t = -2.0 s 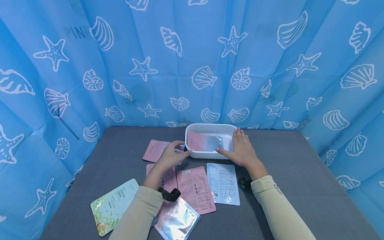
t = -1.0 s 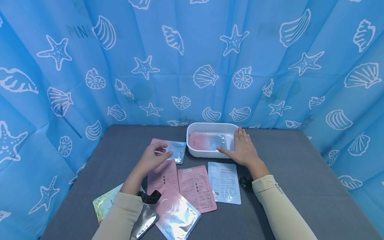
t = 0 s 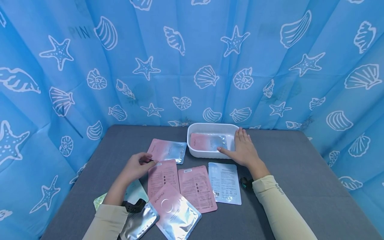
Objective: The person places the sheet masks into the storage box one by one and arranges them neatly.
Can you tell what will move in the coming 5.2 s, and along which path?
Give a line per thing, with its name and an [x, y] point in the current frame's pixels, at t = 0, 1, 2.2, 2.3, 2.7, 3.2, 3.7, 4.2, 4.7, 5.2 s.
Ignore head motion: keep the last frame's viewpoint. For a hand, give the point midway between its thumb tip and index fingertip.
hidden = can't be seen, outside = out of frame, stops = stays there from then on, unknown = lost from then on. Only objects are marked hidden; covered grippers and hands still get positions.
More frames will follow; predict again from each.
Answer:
pink sheet mask packet with printed text: [164, 178] [164, 178] [163, 178] [163, 178] [163, 178] [163, 177] [164, 177] [163, 176] [162, 171] [161, 161]
left hand: [157, 160] [158, 163] [160, 168] [160, 168] [160, 168] [161, 169] [162, 170] [162, 167] [159, 159] [156, 149]

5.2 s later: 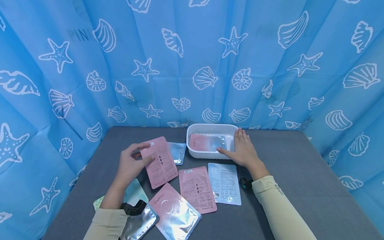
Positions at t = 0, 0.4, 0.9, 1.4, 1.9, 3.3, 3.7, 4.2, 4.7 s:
pink sheet mask packet with printed text: [159, 162] [161, 157] [168, 152] [174, 146] [177, 144] [197, 142] [197, 141] [193, 140] [192, 138]
left hand: [155, 150] [155, 145] [161, 140] [166, 136] [169, 134] [189, 143] [188, 142] [185, 139] [187, 139]

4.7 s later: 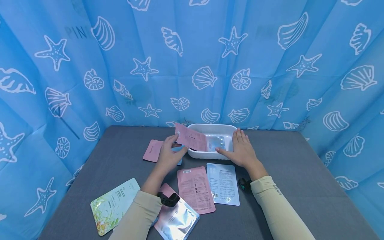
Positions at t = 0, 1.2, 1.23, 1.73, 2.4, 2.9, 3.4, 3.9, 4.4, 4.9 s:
pink sheet mask packet with printed text: [191, 138] [209, 143] stops
pink and silver gradient sheet mask packet: [156, 151] [156, 151] [156, 151] [156, 151] [156, 151] [156, 151] [164, 151] stops
left hand: [186, 139] [179, 141] [178, 141] [161, 144] [155, 150] [157, 152] [158, 154] [158, 155] [157, 154] [157, 149]

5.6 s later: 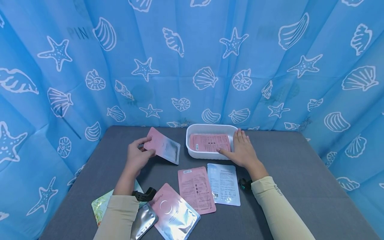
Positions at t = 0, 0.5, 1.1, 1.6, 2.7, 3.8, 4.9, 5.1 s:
pink and silver gradient sheet mask packet: [163, 146] [161, 145] [161, 145] [158, 142] [170, 135] [182, 134] [191, 138] [199, 139]
left hand: [156, 143] [155, 143] [156, 140] [158, 137] [173, 128] [185, 124] [180, 132] [181, 132]

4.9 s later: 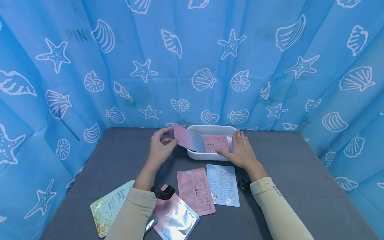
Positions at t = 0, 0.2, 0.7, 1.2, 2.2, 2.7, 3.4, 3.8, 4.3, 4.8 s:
pink and silver gradient sheet mask packet: [190, 139] [198, 140] [198, 140] [201, 141] [205, 142] stops
green floral sheet mask packet: [113, 206] [113, 206] [113, 206] [113, 206] [113, 206] [113, 206] [113, 206] [113, 206] [121, 206] [121, 207]
left hand: [179, 133] [180, 133] [184, 140] [192, 148] [187, 153] [168, 161] [136, 169] [130, 179] [133, 190] [132, 191]

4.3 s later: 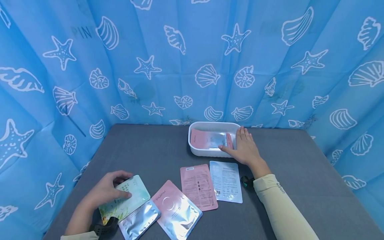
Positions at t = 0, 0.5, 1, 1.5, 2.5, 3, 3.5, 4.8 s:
green floral sheet mask packet: [123, 199] [123, 200] [123, 199] [126, 192] [138, 171] [151, 159] [164, 154] [180, 144]
left hand: [137, 186] [136, 186] [136, 184] [136, 176] [142, 157] [153, 146] [165, 141] [179, 133]

